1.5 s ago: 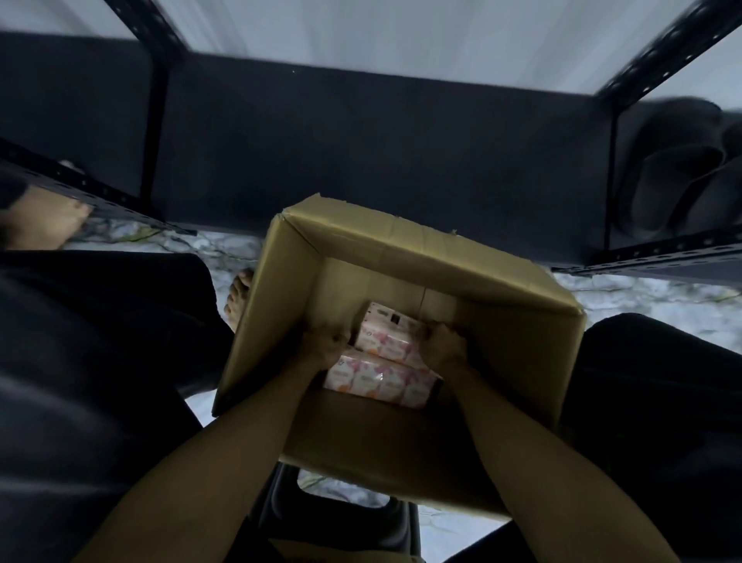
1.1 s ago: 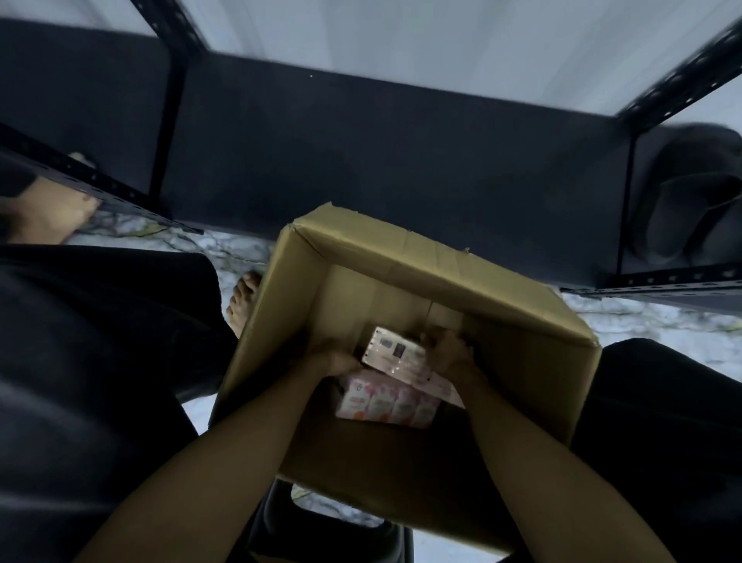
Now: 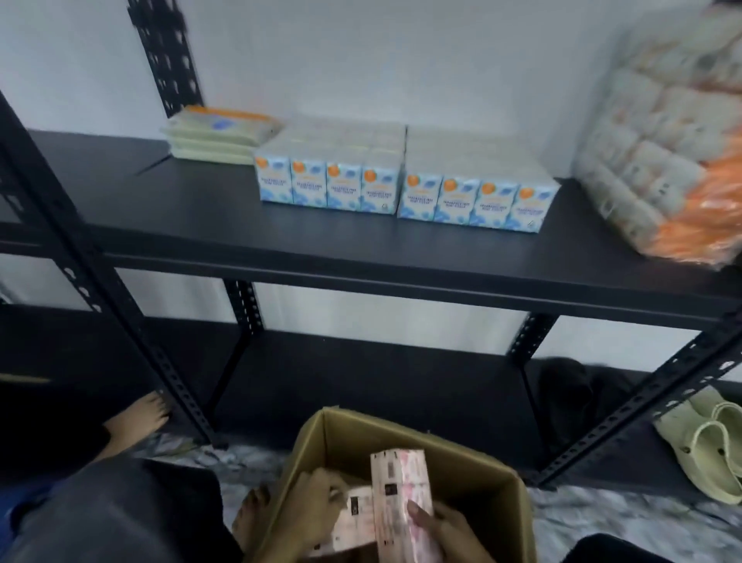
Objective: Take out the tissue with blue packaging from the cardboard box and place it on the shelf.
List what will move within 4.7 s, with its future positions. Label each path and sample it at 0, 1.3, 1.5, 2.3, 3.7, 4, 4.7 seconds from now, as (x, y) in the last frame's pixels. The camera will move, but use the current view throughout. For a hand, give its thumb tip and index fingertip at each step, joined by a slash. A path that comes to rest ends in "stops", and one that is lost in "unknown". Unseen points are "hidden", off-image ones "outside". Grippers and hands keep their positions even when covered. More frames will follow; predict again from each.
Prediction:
pink tissue multipack: (345, 522) (309, 199) (305, 196) (310, 202) (307, 202) stops
pink tissue multipack: (403, 511) (485, 218) (482, 224) (491, 225) stops
left hand: (342, 495)/(346, 508) (251, 188)/(270, 176) (285, 129)/(276, 91) (351, 215)/(332, 185) (336, 172)/(328, 171) (337, 211)/(318, 189) (342, 163)/(325, 173)
right hand: (400, 518)/(402, 502) (452, 243)/(460, 198) (472, 145)/(479, 172) (457, 167)/(473, 162) (468, 159)/(482, 178) (477, 164)/(483, 187) (484, 175)/(488, 204)

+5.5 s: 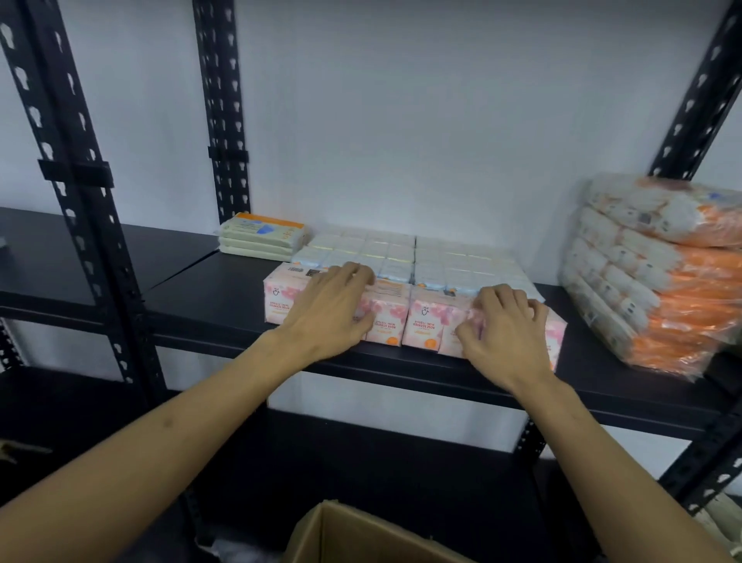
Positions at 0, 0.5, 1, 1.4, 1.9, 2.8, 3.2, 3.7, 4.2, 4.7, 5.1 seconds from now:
pink tissue multipack: (336, 305) (335, 297) (322, 257) (308, 262) (333, 303) (341, 304) (344, 299) stops
pink tissue multipack: (483, 329) (487, 329) (479, 291) (476, 293) (503, 329) (491, 325) (490, 326) (487, 329) (483, 330) stops
left hand: (376, 309)/(372, 281) (391, 313)/(409, 275) (359, 206)/(336, 170) (338, 238)/(340, 180) (304, 274)/(276, 260) (389, 323)/(376, 274) (390, 320)/(378, 272) (343, 246)/(314, 229) (323, 258)/(300, 255) (372, 269)/(355, 252) (376, 278)/(366, 263)
right hand: (469, 321)/(477, 307) (428, 325)/(430, 285) (487, 236)/(504, 222) (463, 236)/(507, 214) (550, 309)/(567, 333) (457, 338)/(478, 289) (456, 337)/(476, 288) (499, 299)/(526, 282) (496, 299)/(514, 287) (473, 293)/(495, 270) (453, 298)/(464, 283)

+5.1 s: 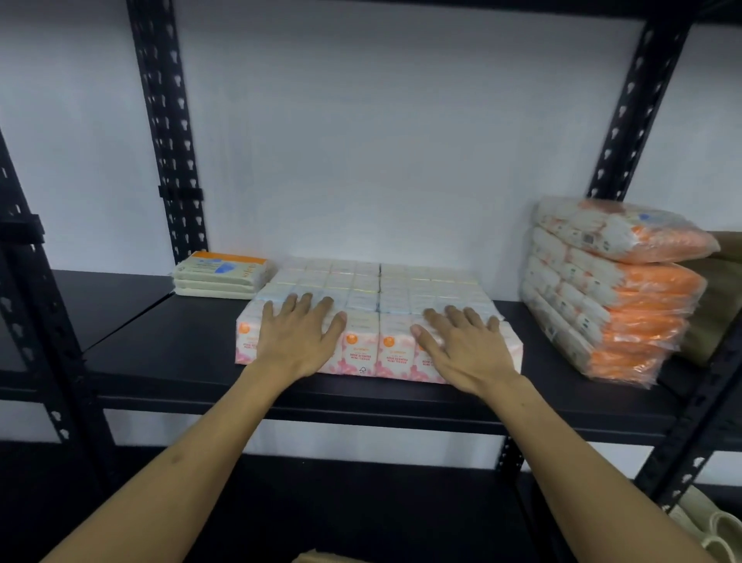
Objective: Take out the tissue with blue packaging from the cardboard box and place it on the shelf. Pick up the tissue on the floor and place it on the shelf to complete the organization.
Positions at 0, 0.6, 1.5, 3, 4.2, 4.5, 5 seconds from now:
small blue tissue packet: hidden hidden outside hidden (402, 423) (214, 334) (225, 343)
small blue tissue packet: hidden hidden outside outside (443, 465) (261, 342) (267, 303)
left hand: (340, 314)/(329, 297) (428, 309)/(408, 295) outside outside (413, 422)/(412, 395) (221, 325)/(208, 312) (230, 329)/(217, 328)
right hand: (417, 329)/(428, 311) (488, 343)/(494, 325) outside outside (444, 457)/(449, 440) (265, 336)/(266, 318) (272, 289)/(282, 301)

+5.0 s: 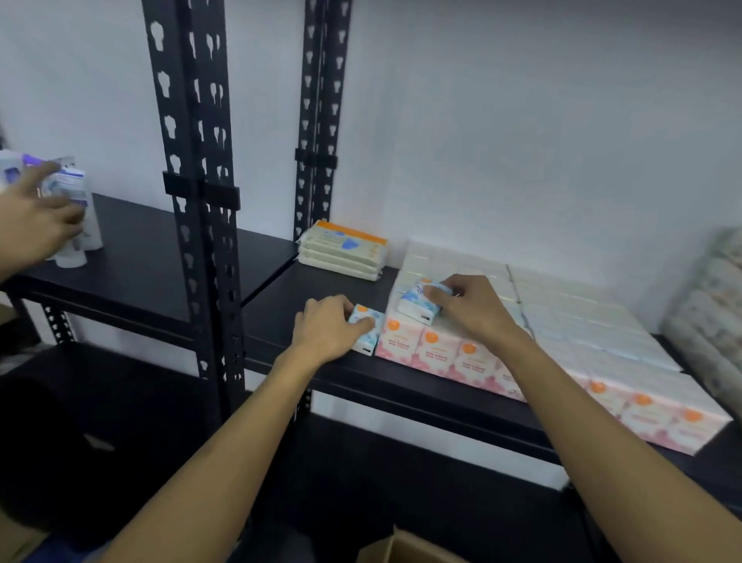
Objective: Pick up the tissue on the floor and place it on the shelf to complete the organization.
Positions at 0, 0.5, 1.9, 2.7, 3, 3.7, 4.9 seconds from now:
small blue tissue packet: (423, 301) (374, 270) (372, 304) stops
left hand: (374, 317)/(354, 311) (372, 344)/(354, 311) (371, 323)/(351, 299) (373, 295)/(352, 279) (538, 341)/(508, 300) outside outside
right hand: (428, 285)/(432, 299) (372, 261)/(381, 254) (380, 277)/(385, 269) (538, 325)/(536, 307) outside/(730, 379) outside outside

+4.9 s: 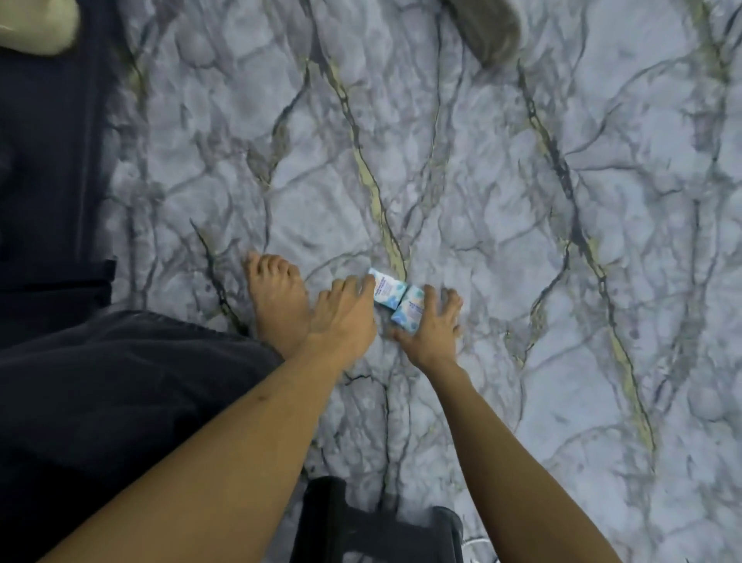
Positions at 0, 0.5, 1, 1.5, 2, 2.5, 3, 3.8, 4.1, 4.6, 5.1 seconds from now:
small blue tissue packet: (386, 289) (376, 301) (366, 304) (385, 297) (304, 253) hidden hidden hidden hidden hidden hidden
small blue tissue packet: (410, 309) (410, 309) (410, 310) (412, 310) (358, 272) hidden hidden hidden hidden hidden hidden
left hand: (368, 313)/(367, 271) (349, 301)/(354, 282) (349, 328)/(335, 304) (380, 302)/(365, 288) (295, 270)/(295, 253) unknown
right hand: (388, 329)/(426, 291) (387, 324)/(417, 291) (392, 330)/(420, 298) (388, 329)/(416, 292) (372, 263)/(361, 224) unknown

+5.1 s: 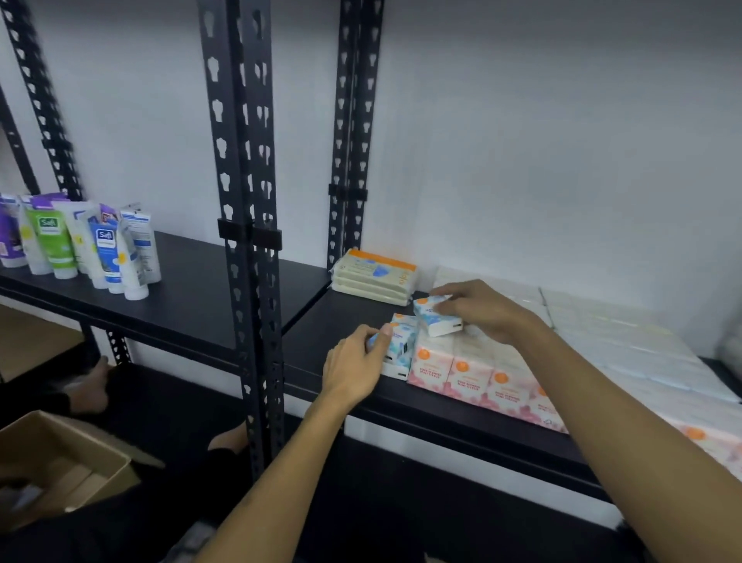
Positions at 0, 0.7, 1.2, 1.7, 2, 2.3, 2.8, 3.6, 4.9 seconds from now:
small blue tissue packet: (380, 344) (393, 347) (393, 350) stops
small blue tissue packet: (438, 315) (403, 319) (402, 321) (403, 320) (404, 319) (400, 321) (399, 321) (398, 324) hidden
left hand: (390, 326)/(383, 337) (403, 365)/(382, 339) (398, 376)/(389, 334) (399, 366)/(389, 337) (372, 309)/(368, 319) (369, 288)/(394, 314) (365, 289)/(404, 313) (375, 294)/(396, 311) (475, 292)/(445, 279)
right hand: (436, 310)/(430, 296) (403, 313)/(405, 308) (386, 317)/(393, 303) (389, 330)/(398, 307) (391, 324)/(399, 302) (383, 357)/(396, 320) (383, 358)/(395, 324) (387, 369)/(394, 324) (554, 341)/(559, 332)

